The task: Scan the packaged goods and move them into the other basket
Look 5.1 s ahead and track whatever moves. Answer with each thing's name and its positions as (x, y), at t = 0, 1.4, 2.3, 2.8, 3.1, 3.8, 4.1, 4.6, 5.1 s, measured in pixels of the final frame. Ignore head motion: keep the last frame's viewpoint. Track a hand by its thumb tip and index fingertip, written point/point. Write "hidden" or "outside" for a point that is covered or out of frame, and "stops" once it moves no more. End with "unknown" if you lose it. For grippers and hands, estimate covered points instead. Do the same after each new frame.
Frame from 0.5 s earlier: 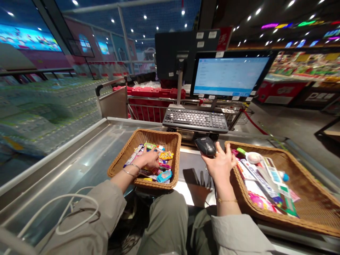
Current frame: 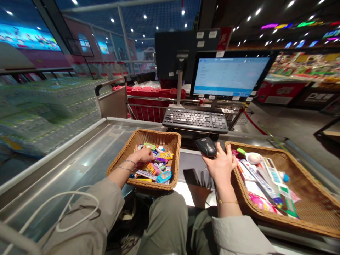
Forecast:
slim pink and purple candy stick: (161, 160) (160, 153) (165, 143) (178, 135) (185, 133) (191, 133) (192, 133) (193, 133) (197, 132)
left hand: (155, 158)/(151, 161) (157, 154)/(156, 150) (155, 145)/(158, 143) (169, 140)/(170, 136) (176, 139)/(177, 134) (184, 139)/(184, 135) (185, 139)/(185, 135) (185, 139)/(186, 135) (188, 139)/(188, 134)

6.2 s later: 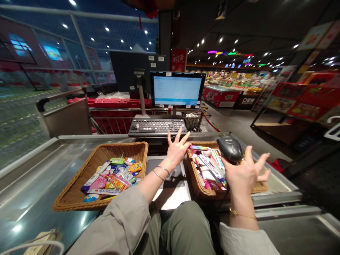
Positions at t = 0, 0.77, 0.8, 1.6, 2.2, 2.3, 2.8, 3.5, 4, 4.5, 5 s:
black handheld barcode scanner: (230, 149) (228, 150) (226, 150) (195, 146) (168, 148) (167, 148) (165, 151) (167, 152) stops
slim pink and purple candy stick: (199, 147) (198, 163) (198, 163) hidden hidden hidden hidden hidden hidden hidden hidden
yellow-orange candy stick pack: hidden hidden hidden hidden hidden hidden (120, 185) (125, 178) (125, 176) (131, 170) (133, 167)
left hand: (188, 148)/(191, 146) (187, 155)/(191, 144) (186, 154)/(189, 144) (155, 154)/(157, 144) (129, 162)/(132, 152) (127, 165)/(130, 155) (117, 186)/(122, 177) (120, 180)/(118, 176) (120, 179)/(118, 178) (126, 173)/(117, 177) (128, 168)/(127, 169)
right hand: (222, 152)/(247, 146) (221, 153)/(243, 147) (220, 153)/(241, 147) (192, 151)/(196, 153) (167, 153)/(171, 153) (165, 154)/(169, 153) (164, 156)/(168, 156) (165, 157)/(169, 157) stops

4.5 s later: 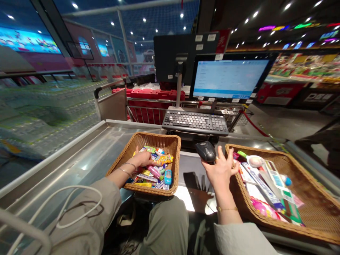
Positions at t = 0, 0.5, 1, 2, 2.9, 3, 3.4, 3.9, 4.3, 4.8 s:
black handheld barcode scanner: (206, 152) (206, 152) (204, 152) (202, 154) (202, 154) (202, 155) (202, 154) (214, 154) (235, 157) (282, 165)
yellow-orange candy stick pack: (162, 161) (164, 158) (178, 139) (188, 136) (189, 137) (189, 137) (189, 137) (195, 138) (208, 140) (234, 152)
left hand: (157, 162)/(149, 164) (159, 158)/(158, 158) (175, 142)/(174, 143) (187, 138)/(184, 141) (186, 139)/(184, 142) (186, 139)/(185, 142) (188, 138)/(185, 142) (193, 139)/(190, 143) (204, 142)/(201, 144) (224, 150)/(222, 150)
right hand: (204, 157)/(207, 157) (205, 158)/(208, 156) (204, 159)/(205, 157) (204, 161)/(206, 162) (204, 161)/(205, 161) (204, 161)/(205, 160) (206, 162)/(206, 162) (216, 162)/(217, 156) (232, 164)/(237, 164) (272, 170)/(294, 164)

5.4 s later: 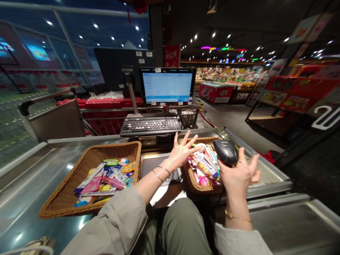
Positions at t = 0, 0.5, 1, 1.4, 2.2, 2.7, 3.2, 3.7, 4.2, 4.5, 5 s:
black handheld barcode scanner: (225, 152) (202, 148) (176, 147) (164, 149) (162, 153) (163, 153) (160, 153) (155, 154) (154, 156) stops
pink candy tube with green end: (114, 183) (114, 183) (114, 183) (114, 183) (116, 184) (119, 175) (118, 167) (125, 149) (136, 148) stops
left hand: (189, 153)/(202, 147) (166, 158)/(169, 146) (129, 160)/(132, 150) (118, 175)/(122, 167) (116, 183)/(118, 179) (121, 176)/(116, 179) (117, 168)/(118, 167) (125, 151)/(126, 150) (134, 150)/(135, 150) stops
right hand: (218, 155)/(239, 149) (197, 153)/(208, 146) (172, 152)/(178, 150) (161, 154)/(167, 152) (160, 157)/(165, 157) (160, 157)/(165, 156) (159, 158)/(164, 158) (154, 160)/(158, 160) (153, 162)/(156, 162) stops

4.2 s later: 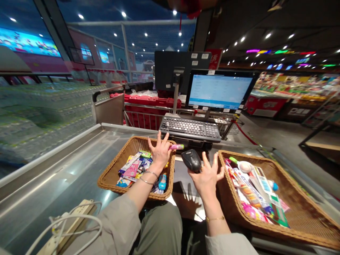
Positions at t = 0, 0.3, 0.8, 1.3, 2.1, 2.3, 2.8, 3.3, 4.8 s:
black handheld barcode scanner: (192, 160) (190, 161) (190, 161) (191, 161) (207, 158) (216, 159) (245, 166) (279, 179) hidden
pink candy tube with green end: (177, 147) (177, 148) (177, 148) (176, 148) (188, 149) (195, 150) (218, 159) (238, 183) (238, 183)
left hand: (171, 148)/(172, 148) (172, 149)/(173, 148) (171, 149)/(173, 148) (172, 150)/(173, 149) (181, 150)/(181, 149) (188, 150)/(187, 150) (208, 155)/(208, 154) (228, 165)/(228, 164) (199, 161)/(200, 149)
right hand: (191, 166)/(193, 167) (191, 167)/(192, 165) (190, 168)/(191, 166) (191, 168)/(192, 166) (206, 164)/(208, 164) (214, 164)/(217, 163) (238, 169)/(253, 166) (268, 180)/(293, 182) unknown

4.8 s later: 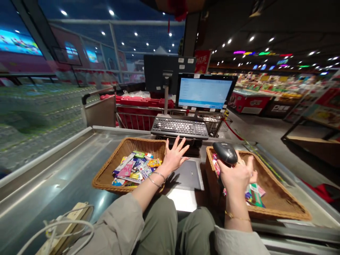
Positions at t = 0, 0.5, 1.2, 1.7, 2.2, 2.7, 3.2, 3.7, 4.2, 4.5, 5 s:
black handheld barcode scanner: hidden (196, 148) (188, 150) (190, 151) (190, 152) (191, 152) (191, 153) (190, 153) (190, 154) (189, 154) (187, 154)
white and purple candy stick pack: hidden hidden hidden hidden hidden hidden (154, 161) (154, 162) (154, 162) (154, 160) (155, 151)
left hand: (188, 157)/(189, 146) (159, 152)/(161, 146) (144, 166)/(145, 167) (142, 165)/(142, 167) (141, 153)/(144, 155) (139, 161)/(142, 156) (150, 162)/(152, 158) (151, 165)/(152, 162) (150, 164)/(149, 163) (149, 159)/(148, 159) (149, 151)/(148, 152)

